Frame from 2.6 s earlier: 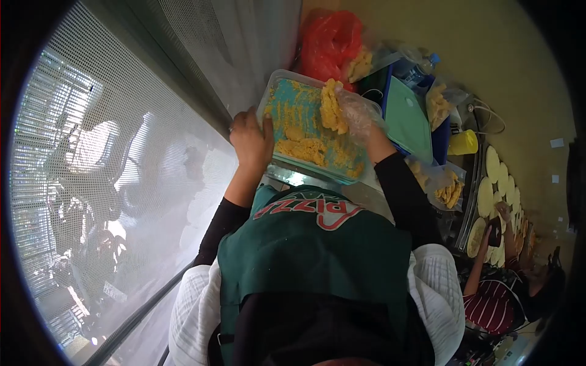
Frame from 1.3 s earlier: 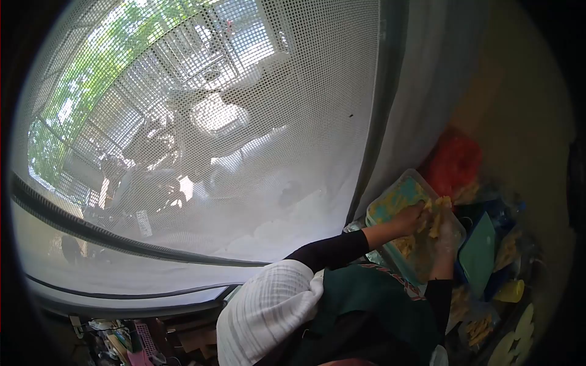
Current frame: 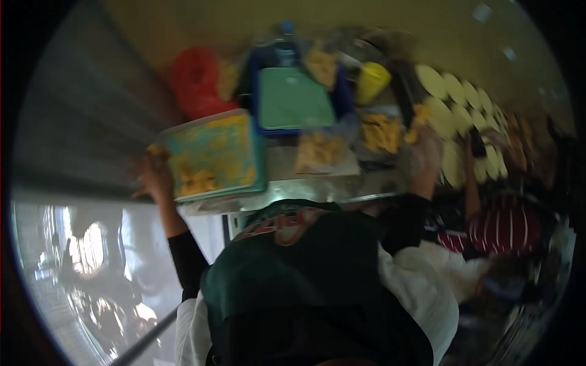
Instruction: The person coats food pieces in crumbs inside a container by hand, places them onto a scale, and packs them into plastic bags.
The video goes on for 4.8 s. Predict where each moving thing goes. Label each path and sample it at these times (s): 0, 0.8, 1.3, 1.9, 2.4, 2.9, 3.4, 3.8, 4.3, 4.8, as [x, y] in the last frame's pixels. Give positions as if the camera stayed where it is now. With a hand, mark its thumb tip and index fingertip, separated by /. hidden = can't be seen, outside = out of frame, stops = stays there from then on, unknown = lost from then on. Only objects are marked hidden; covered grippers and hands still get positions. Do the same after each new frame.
handful of breaded strips: [418, 120] [396, 123] [397, 128] [397, 128] [397, 128] [397, 128] hidden hidden hidden hidden
breaded strip: [154, 150] [177, 153] [227, 137] [382, 149] [370, 131] [381, 136] hidden hidden hidden hidden
handful of breaded strips: [197, 181] [197, 181] [197, 181] [197, 181] [197, 181] [197, 181] [197, 181] [187, 182] [189, 177] [177, 147]
left hand: [163, 154]/[151, 150] [183, 149]/[162, 152] [231, 133]/[223, 138] [382, 141]/[369, 141] [372, 133]/[359, 129] [373, 148]/[370, 144] [157, 197]/[159, 198] [164, 226]/[148, 220] [162, 203]/[158, 198] [173, 146]/[182, 150]
right hand: [420, 127]/[418, 124] [392, 129]/[397, 127] [394, 127]/[400, 122] [411, 139]/[409, 137] [421, 173]/[421, 169] [419, 166]/[419, 164] [311, 146]/[309, 139] [193, 187]/[191, 173] [192, 184]/[191, 173] [175, 158]/[186, 144]

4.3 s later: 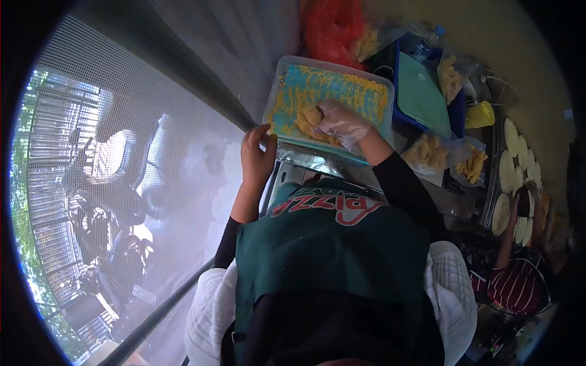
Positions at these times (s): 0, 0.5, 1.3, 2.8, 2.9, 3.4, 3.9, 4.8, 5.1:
handful of breaded strips: [309, 119] [326, 83] [347, 92] [474, 161] [477, 165] [477, 165] hidden hidden hidden
left hand: [273, 135]/[267, 126] [325, 78]/[322, 87] [309, 74]/[324, 78] [299, 117]/[280, 109] [302, 116]/[282, 108] [312, 108]/[310, 112] [296, 119]/[279, 98] [278, 120]/[268, 104] [280, 120]/[270, 104]
right hand: [315, 129]/[313, 116] [326, 94]/[338, 85] [340, 92]/[350, 87] [477, 157]/[479, 157] [483, 157]/[486, 157] [498, 156]/[498, 156] [395, 112]/[393, 108] [346, 102]/[344, 101] [345, 103]/[344, 101]

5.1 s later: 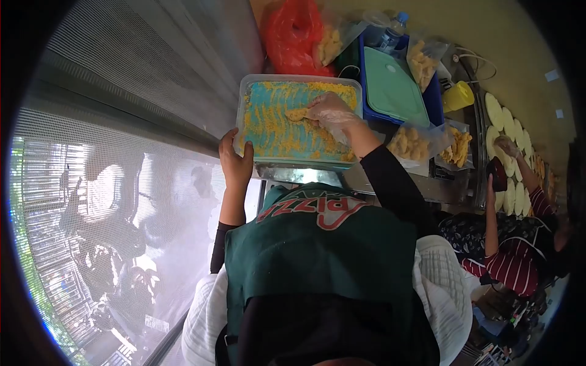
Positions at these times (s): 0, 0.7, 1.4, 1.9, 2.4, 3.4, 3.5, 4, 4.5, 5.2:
breaded food piece: [299, 114] [297, 115] [301, 122] [300, 121] [279, 112] [292, 121] stops
left hand: [247, 143]/[235, 130] [251, 141]/[241, 126] [297, 132]/[291, 118] [301, 132]/[293, 117] [288, 119]/[279, 105] [274, 143]/[260, 125] [276, 144]/[262, 127] [285, 140]/[271, 123] unknown
right hand: [309, 114]/[309, 112] [308, 119]/[309, 118] [319, 124]/[317, 121] [316, 133]/[314, 120] [355, 115]/[351, 111] [458, 144]/[461, 143] [458, 144]/[463, 142] [488, 162]/[491, 160] [492, 176]/[494, 175] [492, 174]/[493, 173]

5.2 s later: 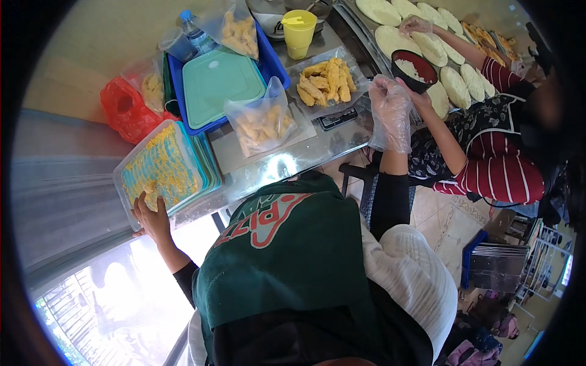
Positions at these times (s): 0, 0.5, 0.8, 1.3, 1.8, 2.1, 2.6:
breaded food piece: [150, 187] [150, 187] [150, 187] [150, 187] [150, 187] [140, 161] hidden
clear plastic bag of breaded pieces: [262, 123] [262, 123] [262, 123] [257, 129] [255, 129] [215, 68] [210, 49]
right hand: [373, 86]/[377, 82] [356, 69]/[357, 63] [295, 100]/[281, 74] [263, 122]/[257, 112] [246, 93]/[255, 103] [197, 31]/[208, 29] [208, 31]/[215, 22]

